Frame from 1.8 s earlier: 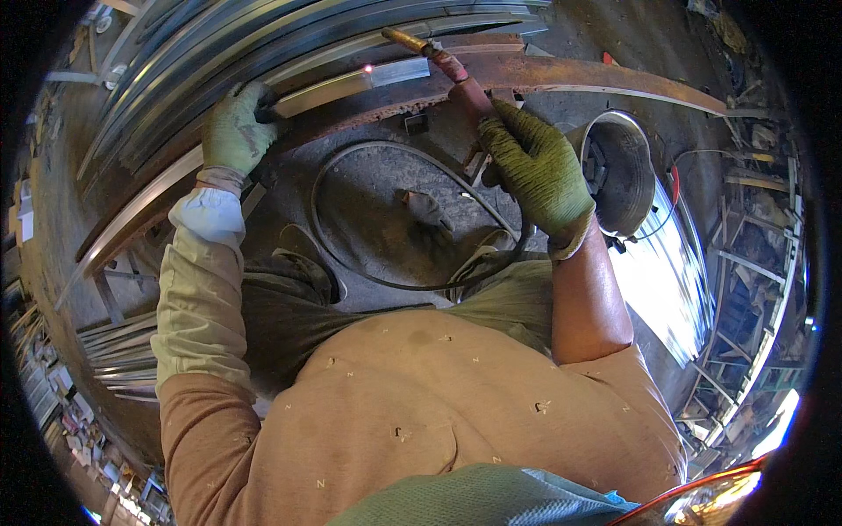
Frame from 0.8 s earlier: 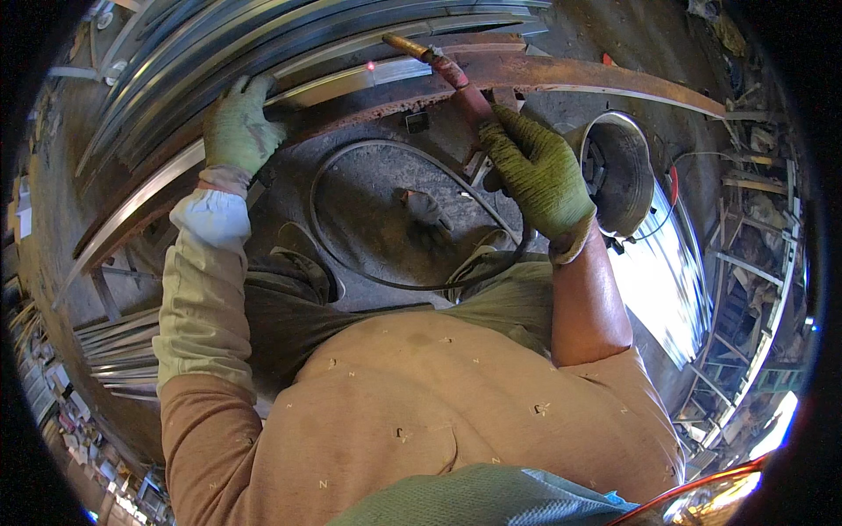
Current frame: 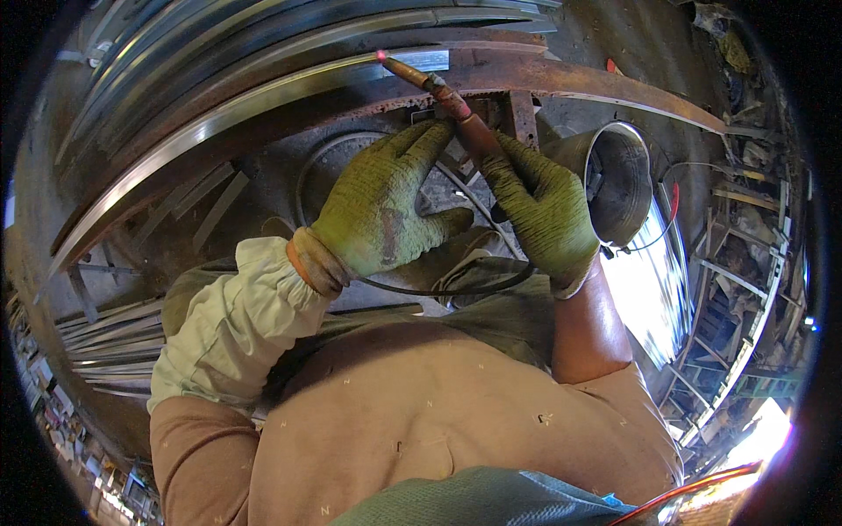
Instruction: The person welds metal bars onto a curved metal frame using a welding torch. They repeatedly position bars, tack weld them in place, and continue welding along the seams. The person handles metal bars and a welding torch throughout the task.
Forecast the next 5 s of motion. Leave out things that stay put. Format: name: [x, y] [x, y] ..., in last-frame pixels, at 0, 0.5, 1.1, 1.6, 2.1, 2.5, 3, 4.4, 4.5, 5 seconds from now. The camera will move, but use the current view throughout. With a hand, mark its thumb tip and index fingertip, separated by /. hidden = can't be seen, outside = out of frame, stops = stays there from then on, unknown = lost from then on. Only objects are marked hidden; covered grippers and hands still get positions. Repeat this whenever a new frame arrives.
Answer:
left hand: [459, 217]/[455, 124] [460, 217]/[454, 119] [463, 222]/[453, 125] [464, 219]/[452, 127] [455, 217]/[459, 117] [464, 224]/[454, 133] [453, 216]/[463, 123] [464, 230]/[453, 132] [469, 232]/[457, 128] [454, 226]/[445, 137]

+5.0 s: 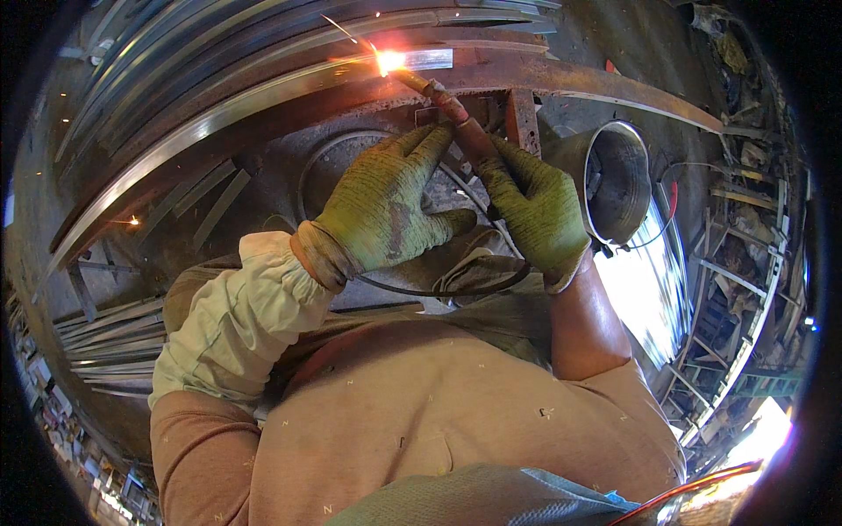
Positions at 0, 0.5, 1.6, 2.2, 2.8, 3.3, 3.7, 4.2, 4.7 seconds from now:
welding torch with red handle: [472, 137] [472, 137] [472, 139] [473, 140] [471, 139] [517, 103] [518, 100] [521, 100] [512, 103]
left hand: [458, 221]/[449, 134] [461, 223]/[459, 122] [457, 223]/[458, 128] [454, 216]/[462, 130] [452, 218]/[463, 120] [292, 108]/[299, 54] [291, 98]/[291, 65] [281, 100]/[294, 56] [274, 102]/[301, 54]
right hand: [483, 165]/[480, 148] [485, 166]/[480, 150] [481, 171]/[476, 149] [488, 171]/[483, 152] [480, 170]/[478, 149] [526, 139]/[523, 118] [524, 137]/[526, 113] [528, 134]/[530, 108] [517, 138]/[517, 116]

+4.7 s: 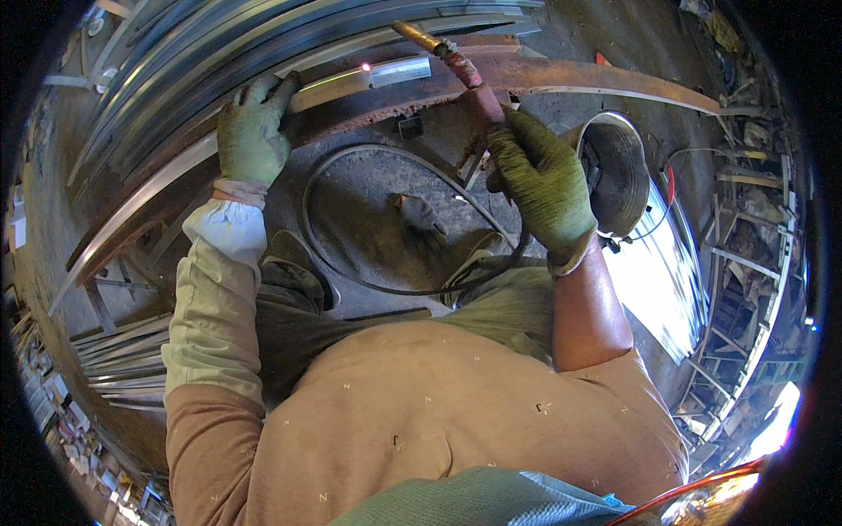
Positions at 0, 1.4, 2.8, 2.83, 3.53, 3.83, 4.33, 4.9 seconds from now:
welding torch with red handle: [483, 104] [451, 126] [452, 129] stops
left hand: [269, 123]/[290, 77] [439, 198]/[429, 116] [441, 202]/[434, 113] [440, 203]/[434, 114] [443, 207]/[436, 118] stops
right hand: [488, 137]/[492, 116] [463, 156]/[463, 142] [464, 157]/[465, 143] [465, 158]/[465, 143] [467, 163]/[464, 141] [464, 161]/[459, 139] [465, 163]/[466, 145] [466, 164]/[465, 144]

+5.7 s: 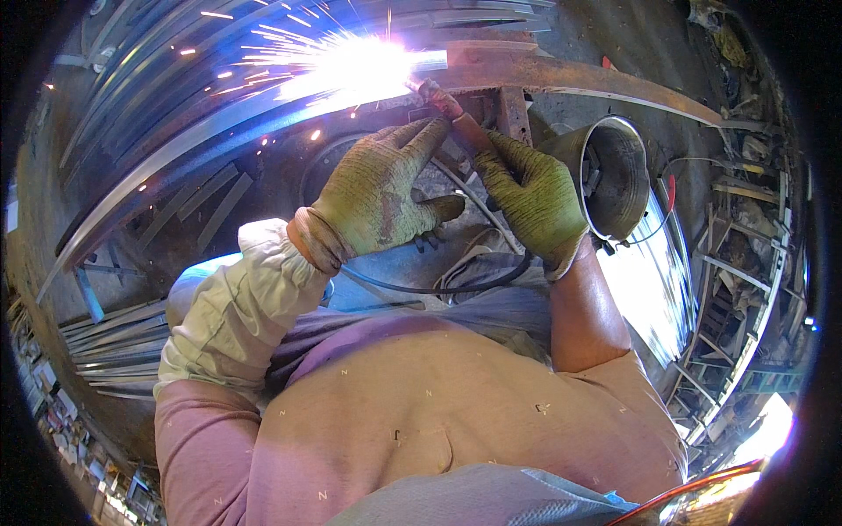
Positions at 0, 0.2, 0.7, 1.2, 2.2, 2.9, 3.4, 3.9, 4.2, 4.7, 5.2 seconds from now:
welding torch with red handle: [468, 130] [469, 130] [469, 130] [468, 133] [468, 133] [568, 100] [601, 130] [497, 189] [468, 189] [419, 342] [419, 342]
steel bar with short welded end piece: [221, 121] [221, 121] [221, 121] [221, 121] [221, 121] [217, 124] [215, 105] [174, 149] [165, 194] [154, 233] [123, 271]
left hand: [450, 206]/[453, 118] [448, 206]/[453, 118] [441, 206]/[452, 117] [447, 207]/[451, 122] [450, 208]/[454, 118] [289, 106]/[273, 74] [264, 101]/[260, 83] [225, 134]/[211, 78] [231, 160]/[208, 107] [222, 164]/[196, 118] [246, 172]/[225, 125]
right hand: [480, 161]/[478, 142] [480, 161]/[479, 144] [480, 162]/[480, 141] [480, 161]/[480, 145] [480, 164]/[478, 143] [524, 115]/[513, 103] [551, 132]/[537, 117] [488, 175]/[483, 164] [453, 155]/[463, 148] [494, 111]/[484, 95] [557, 169]/[546, 118]

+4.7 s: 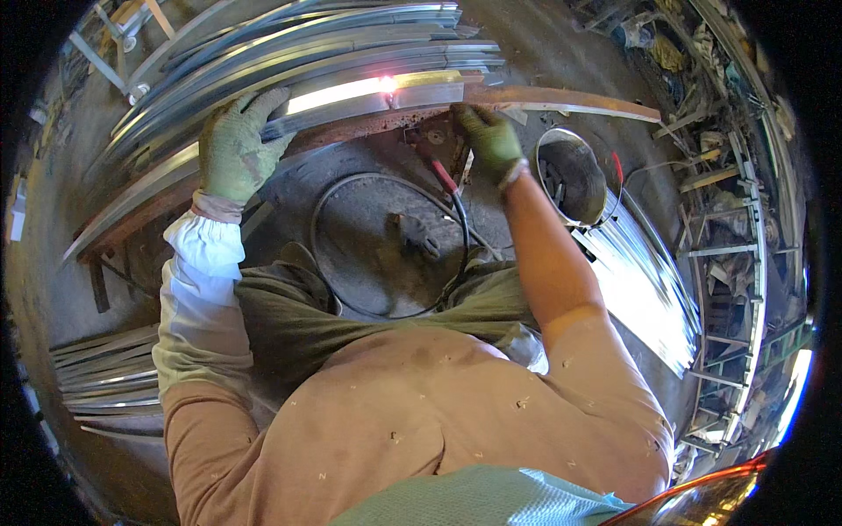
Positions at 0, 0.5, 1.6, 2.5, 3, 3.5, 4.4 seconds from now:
steel bar with short welded end piece: [250, 135] [217, 149] [172, 189] [123, 301] [180, 364] [136, 386] hidden
left hand: [291, 128]/[286, 92] [306, 137]/[303, 101] [131, 200]/[139, 197] [129, 279]/[138, 261] [205, 342]/[212, 340] [77, 396]/[80, 395] [255, 158]/[255, 133]
right hand: [461, 117]/[454, 114] [489, 104]/[482, 90] [541, 84]/[529, 83] [244, 169]/[250, 167] [440, 133]/[429, 134] [491, 176]/[482, 177] [526, 295]/[516, 297]

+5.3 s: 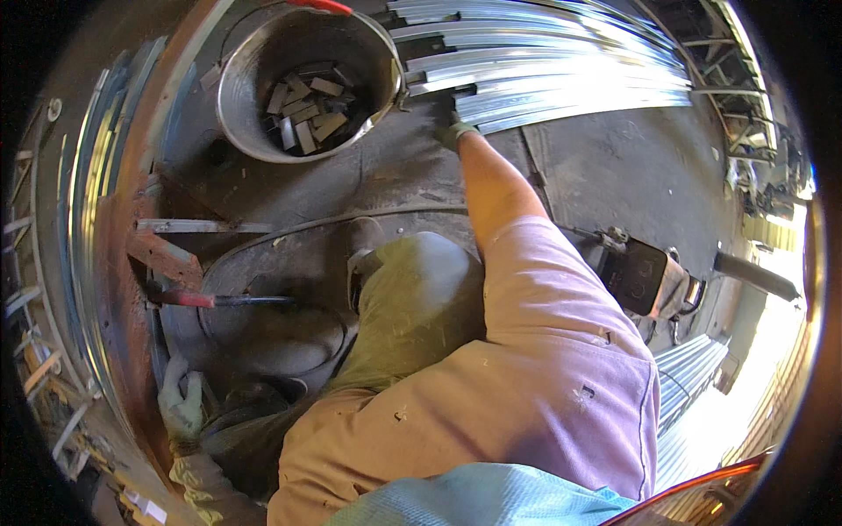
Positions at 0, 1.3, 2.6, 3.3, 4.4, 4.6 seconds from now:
plain shiny steel bar: [579, 105] [560, 254] [155, 428] [173, 405] [143, 426] [141, 423]
left hand: [191, 379]/[181, 359] [135, 280]/[153, 225] [160, 494]/[157, 488] [162, 447]/[167, 438] [158, 403]/[135, 411] [162, 399]/[136, 408]
right hand: [426, 136]/[442, 115] outside outside [157, 413]/[170, 408] [138, 380]/[148, 370] [148, 358]/[132, 335]

